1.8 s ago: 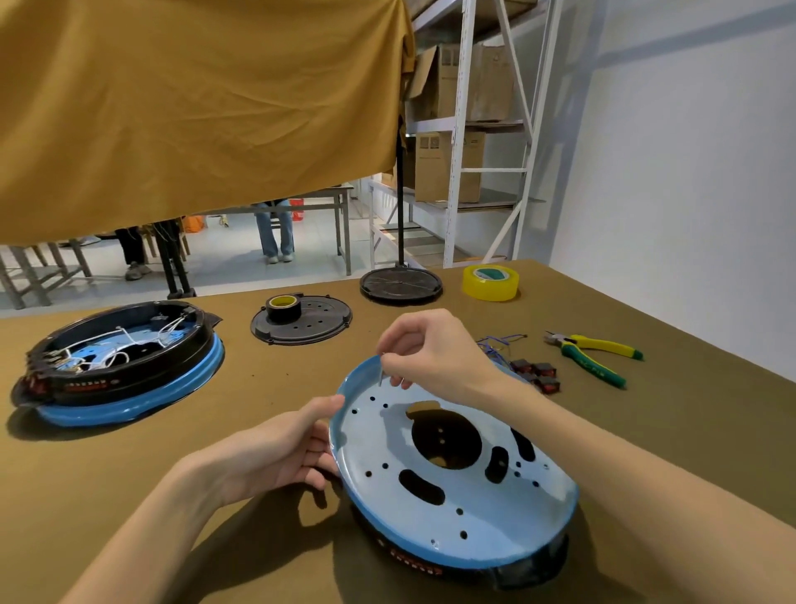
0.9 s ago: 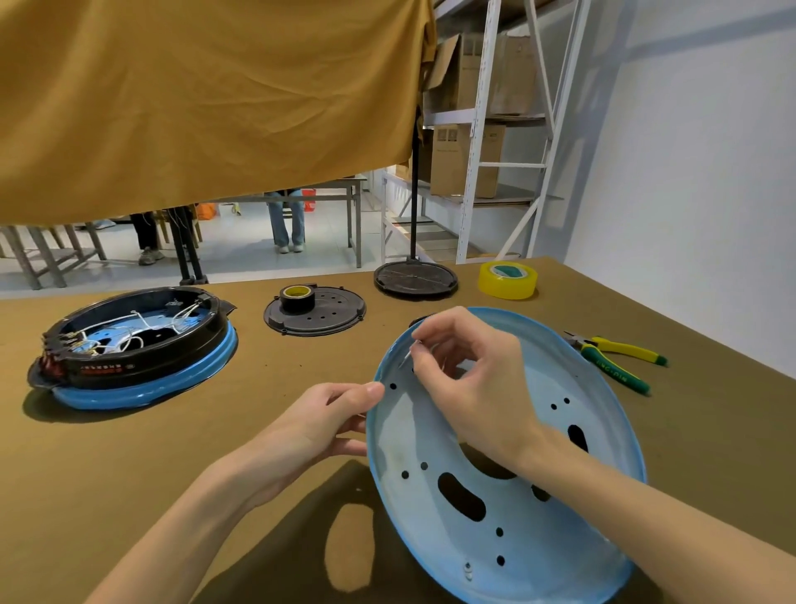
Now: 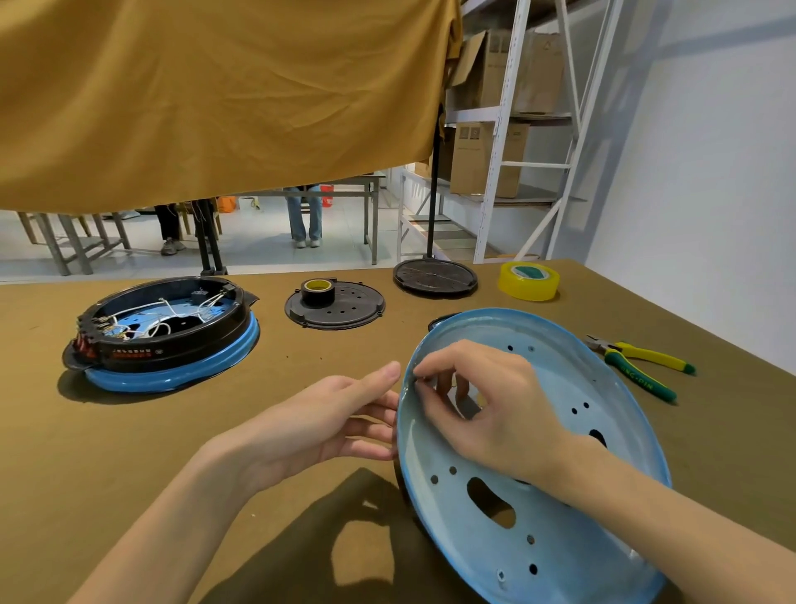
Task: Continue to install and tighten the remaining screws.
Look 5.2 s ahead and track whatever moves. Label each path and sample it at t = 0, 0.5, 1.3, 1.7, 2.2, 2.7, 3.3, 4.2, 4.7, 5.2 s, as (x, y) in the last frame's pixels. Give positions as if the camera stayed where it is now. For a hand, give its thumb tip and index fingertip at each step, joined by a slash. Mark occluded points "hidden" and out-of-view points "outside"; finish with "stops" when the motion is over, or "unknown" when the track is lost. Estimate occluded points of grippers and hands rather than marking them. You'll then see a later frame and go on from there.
blue and black ring-shaped housing: (529, 463) (526, 474) (537, 481) (520, 493) (506, 498) (510, 495) (550, 529) (462, 401) (471, 391) (467, 385)
small silver screw: (413, 380) (415, 390) (418, 405) (406, 400) (399, 407) (403, 409) (414, 441) hidden hidden hidden
left hand: (409, 371)/(412, 410) (425, 395)/(427, 420) (419, 382)/(429, 420) (403, 372)/(409, 417) (397, 379)/(410, 423) (399, 382)/(408, 442) (418, 415)/(410, 490) (426, 304)/(393, 329) (456, 326)/(444, 284) (408, 304)/(416, 281)
right hand: (419, 380)/(418, 370) (413, 408)/(409, 408) (420, 393)/(414, 396) (412, 391)/(407, 395) (404, 399)/(397, 407) (406, 396)/(399, 400) (412, 425)/(410, 429) (417, 323)/(419, 318) (495, 284)/(483, 282) (461, 284)/(452, 280)

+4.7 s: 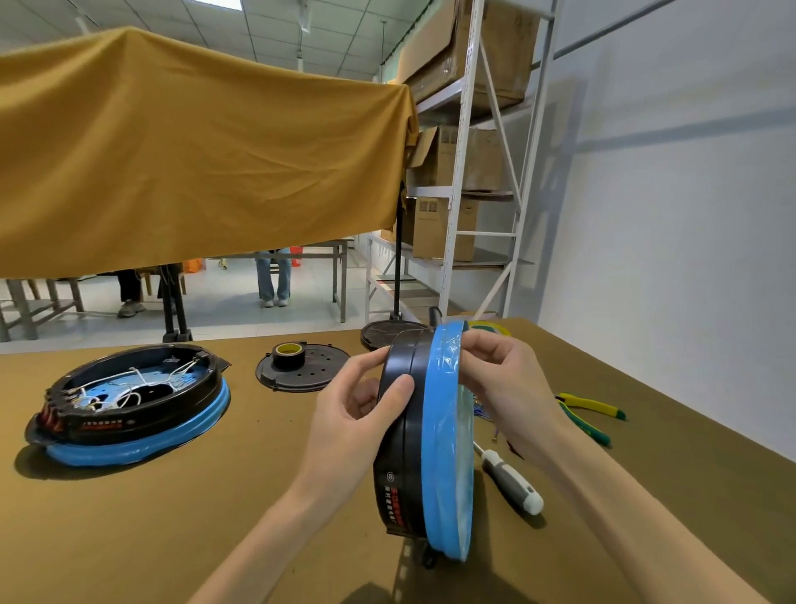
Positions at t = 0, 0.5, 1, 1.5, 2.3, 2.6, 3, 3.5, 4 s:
left hand: (410, 387)/(400, 351) (372, 368)/(378, 347) (362, 368)/(375, 346) (364, 371)/(375, 347) (360, 374)/(371, 351) (358, 374)/(372, 350) (360, 374)/(371, 349) (358, 375)/(369, 350) (358, 370)/(364, 355)
right hand: (441, 350)/(433, 348) (416, 349)/(408, 347) (411, 345)/(404, 349) (412, 345)/(404, 350) (406, 346)/(399, 354) (405, 343)/(399, 351) (407, 348)/(404, 348) (405, 347)/(403, 350) (397, 352)/(394, 346)

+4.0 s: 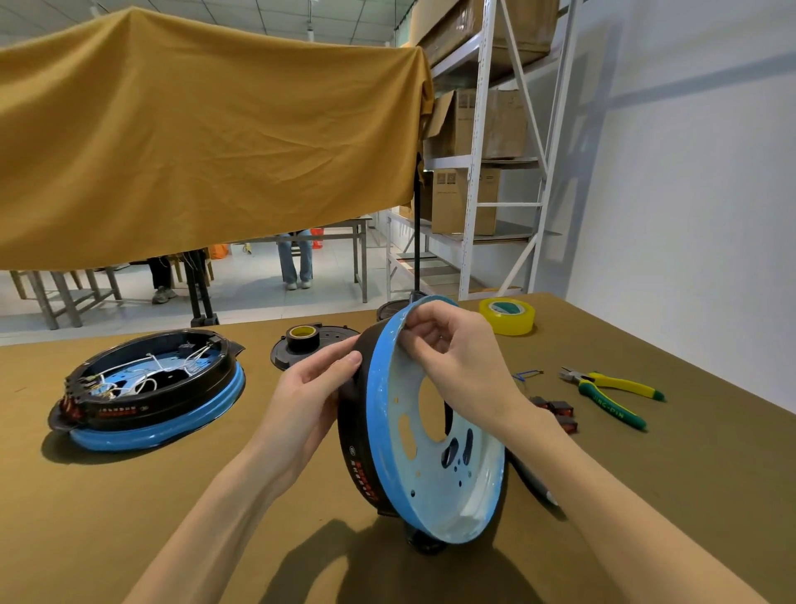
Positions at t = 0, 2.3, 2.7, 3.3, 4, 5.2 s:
blue and black ring-shaped housing: (423, 423) (440, 515) (432, 493) (415, 455) (428, 462) (432, 471)
gray and white screwdriver: (530, 478) hidden hidden (539, 464) (433, 339) (376, 348)
right hand: (403, 334)/(400, 328) (373, 422)/(367, 424) (418, 373)/(412, 374) (521, 445)/(537, 457) (447, 285)/(438, 316) (376, 298)/(383, 317)

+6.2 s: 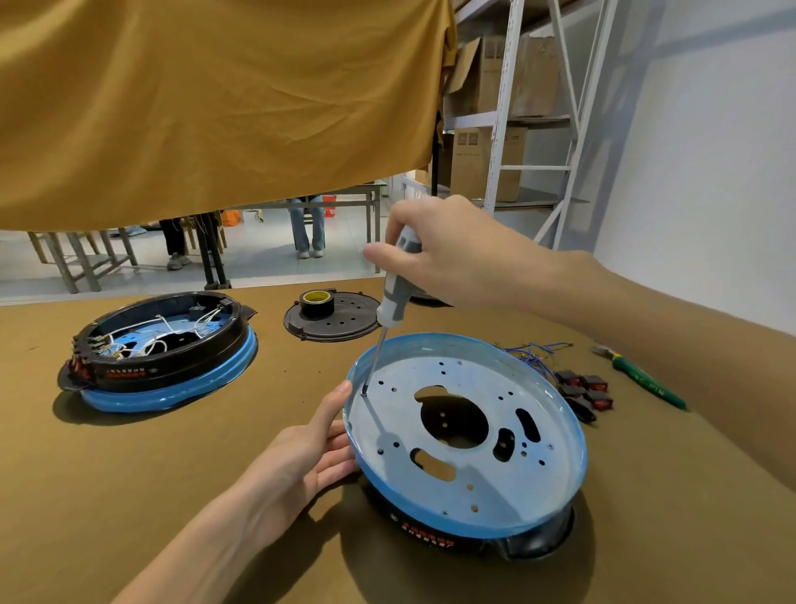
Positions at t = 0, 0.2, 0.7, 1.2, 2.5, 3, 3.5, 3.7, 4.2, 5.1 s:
gray and white screwdriver: (396, 296) (387, 292) (381, 292) (387, 297) (384, 302) (386, 303) (385, 305) (377, 306) (367, 306) (375, 307)
left hand: (354, 383)/(357, 422) (354, 382)/(358, 421) (354, 387)/(359, 422) (359, 395)/(358, 427) stops
right hand: (367, 240)/(387, 244) (370, 253)/(376, 232) (356, 262)/(367, 238) (348, 255)/(380, 251) (363, 276)/(362, 231) (356, 264)/(367, 241) (347, 261)/(366, 240) (352, 270)/(355, 246) (347, 277)/(340, 244) (344, 275)/(348, 240)

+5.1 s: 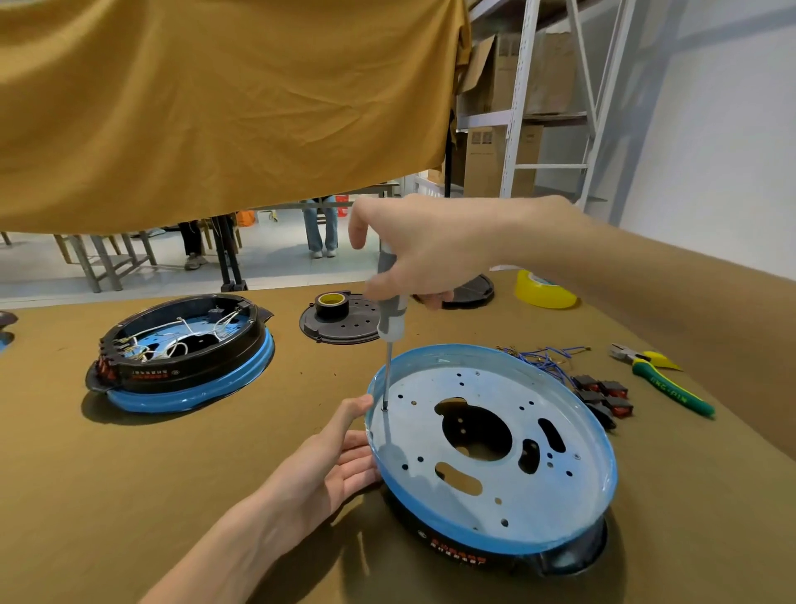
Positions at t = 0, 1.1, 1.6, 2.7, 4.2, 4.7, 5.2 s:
right hand: (361, 283)/(365, 247) (378, 289)/(370, 246) (371, 290)/(365, 245) (376, 298)/(377, 270) (369, 301)/(392, 280) (365, 300)/(395, 279) (364, 294)/(392, 276)

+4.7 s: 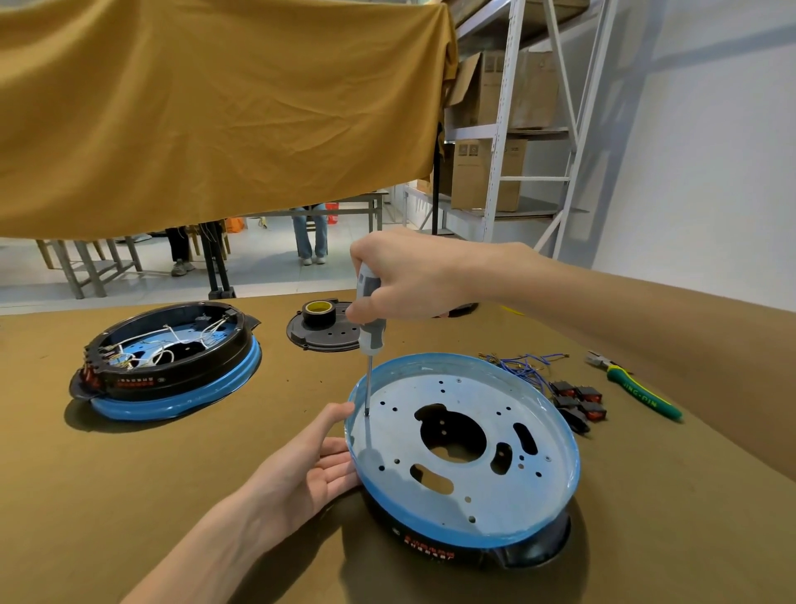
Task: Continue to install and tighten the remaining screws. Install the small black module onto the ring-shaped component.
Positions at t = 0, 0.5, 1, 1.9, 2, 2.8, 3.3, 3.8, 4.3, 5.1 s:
blue and black ring-shaped housing: (463, 455) (461, 454) (461, 449) (441, 393) (449, 411) (423, 444) (428, 435) stops
gray and white screwdriver: (371, 329) (373, 328) (440, 303) (556, 425) (569, 431) (585, 452) stops
left hand: (366, 414)/(358, 442) (365, 414)/(358, 440) (374, 424)/(365, 430) (431, 464)/(459, 365) (433, 487)/(471, 398) (420, 475)/(414, 456) (433, 456)/(422, 454) stops
right hand: (348, 309)/(377, 289) (347, 304)/(374, 286) (415, 285)/(442, 278) (522, 421)/(542, 412) (533, 416)/(545, 411) (480, 401)/(477, 359) (567, 403)/(564, 394) (566, 418)/(563, 401) (558, 392)/(574, 404) (547, 404)/(553, 410)

